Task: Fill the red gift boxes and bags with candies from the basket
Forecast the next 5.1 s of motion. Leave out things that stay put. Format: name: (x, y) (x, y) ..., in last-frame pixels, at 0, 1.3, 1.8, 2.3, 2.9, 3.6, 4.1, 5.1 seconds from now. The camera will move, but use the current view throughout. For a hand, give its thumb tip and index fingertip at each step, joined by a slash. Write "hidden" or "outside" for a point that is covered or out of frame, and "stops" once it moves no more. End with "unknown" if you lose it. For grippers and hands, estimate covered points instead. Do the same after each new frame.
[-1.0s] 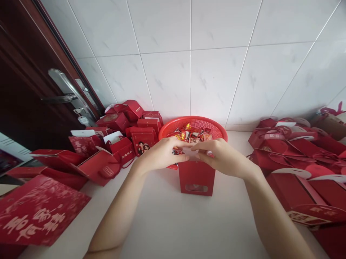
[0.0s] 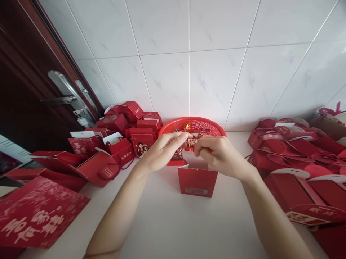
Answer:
dark red wrapped candy: hidden (185, 147) (191, 135) (192, 136) (192, 136) (192, 136) (191, 136) (198, 135)
left hand: (187, 133)/(194, 139) (184, 130)/(195, 127) (191, 135)/(191, 127) (189, 137)/(188, 126) (189, 136)/(187, 125) (190, 136)/(186, 124) (194, 140)/(193, 131) (196, 141)/(198, 137)
right hand: (205, 149)/(200, 160) (193, 151)/(191, 155) (195, 138)/(195, 140) (196, 139)/(197, 140) (201, 139)/(199, 139) (198, 141)/(197, 139) (194, 139)/(194, 137) (199, 133)/(202, 135)

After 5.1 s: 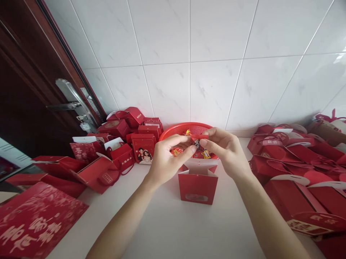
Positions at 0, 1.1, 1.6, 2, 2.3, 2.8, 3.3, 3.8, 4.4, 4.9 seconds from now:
left hand: (197, 147)/(198, 143) (197, 146)/(200, 143) (199, 145)/(201, 143) (198, 144)/(199, 138) (199, 145)/(201, 137) (194, 143)/(196, 139) (194, 143)/(196, 140) (198, 143)/(199, 138) (202, 152)/(202, 140) (205, 154)/(204, 140)
right hand: (199, 140)/(202, 141) (199, 138)/(202, 141) (200, 137)/(203, 140) (204, 134)/(207, 137) (207, 132)/(210, 136) (207, 133)/(208, 137) (204, 136)/(208, 140) (204, 134)/(204, 137) (205, 135)/(211, 147) (205, 138)/(207, 145)

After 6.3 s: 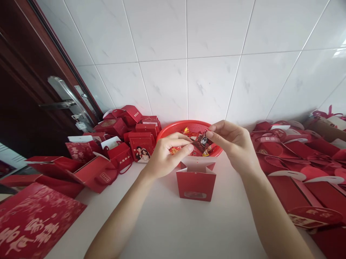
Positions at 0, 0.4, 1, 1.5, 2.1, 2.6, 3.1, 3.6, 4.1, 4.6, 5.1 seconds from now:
red gift box with clear window: (196, 182) (196, 181) (195, 181) (195, 180) (198, 179) (198, 174) (198, 174) (204, 172) (198, 174) (194, 175) (198, 162)
dark red wrapped candy: (202, 142) (199, 158) hidden hidden hidden hidden hidden hidden hidden hidden hidden
left hand: (193, 146)/(193, 155) (191, 162)/(195, 160) (189, 164)/(201, 155) (190, 162)/(199, 155) (189, 167)/(197, 156) (189, 159)/(198, 155) (189, 158)/(193, 152) (190, 148)/(192, 140) (182, 138)/(185, 134) (179, 137)/(183, 138) (180, 143)/(188, 139)
right hand: (206, 132)/(209, 135) (200, 151)/(191, 155) (200, 161)/(194, 172) (196, 160)/(191, 166) (205, 158)/(202, 156) (207, 158)/(209, 157) (208, 158)/(210, 160) (210, 143)/(210, 148) (210, 140)/(201, 134) (208, 142)/(201, 137) (205, 137)/(204, 136)

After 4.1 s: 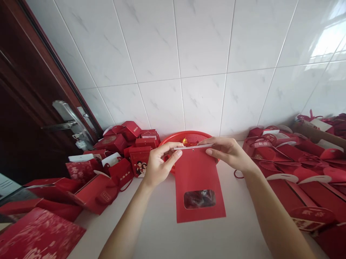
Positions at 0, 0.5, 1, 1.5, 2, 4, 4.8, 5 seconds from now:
red gift box with clear window: (198, 184) (195, 185) (198, 173) (196, 171) (195, 171) outside hidden hidden
left hand: (181, 151)/(184, 147) (178, 150)/(182, 150) (180, 155)/(187, 151) (184, 150)/(185, 150) (183, 150)/(184, 151) (170, 148)/(173, 146) (168, 148)/(172, 146) (146, 142)/(148, 140)
right hand: (206, 150)/(198, 146) (205, 153)/(198, 148) (202, 148)/(201, 147) (201, 149)/(201, 148) (201, 148)/(199, 151) outside (173, 202)/(171, 208) (167, 211)/(163, 217)

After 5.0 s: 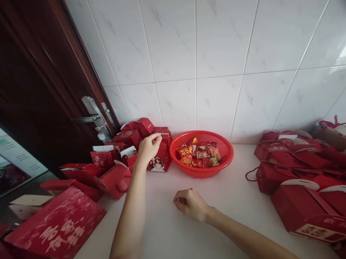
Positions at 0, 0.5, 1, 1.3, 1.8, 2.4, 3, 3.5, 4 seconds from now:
red gift box with bride and groom picture: (158, 158) (157, 161) (169, 184) (201, 196) (205, 197) (204, 201) stops
left hand: (161, 137)/(162, 135) (161, 145)/(159, 152) (162, 164)/(161, 171) (184, 169)/(189, 177) (188, 175)/(195, 182) (194, 162)/(197, 162) (191, 163)/(189, 149) (193, 164)/(188, 158) (199, 149)/(194, 150)
right hand: (178, 203)/(174, 208) (174, 202)/(175, 205) (193, 165)/(191, 164) (202, 165)/(198, 165) (209, 172)/(210, 178) (214, 138)/(214, 143) (212, 139)/(212, 144) stops

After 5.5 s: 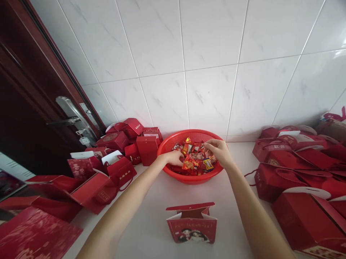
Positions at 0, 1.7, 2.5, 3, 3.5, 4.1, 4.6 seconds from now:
red candy with white pattern: hidden (196, 149) (197, 146) (199, 147) (203, 146) (198, 145) (199, 146)
left hand: (183, 167)/(183, 165) (195, 149)/(191, 153) (194, 155)/(193, 154) (193, 149)/(194, 145) (191, 142)/(193, 140) (199, 149)/(196, 144) (199, 152)/(198, 143)
right hand: (203, 143)/(204, 148) (198, 149)/(199, 150) (201, 146)/(203, 147) stops

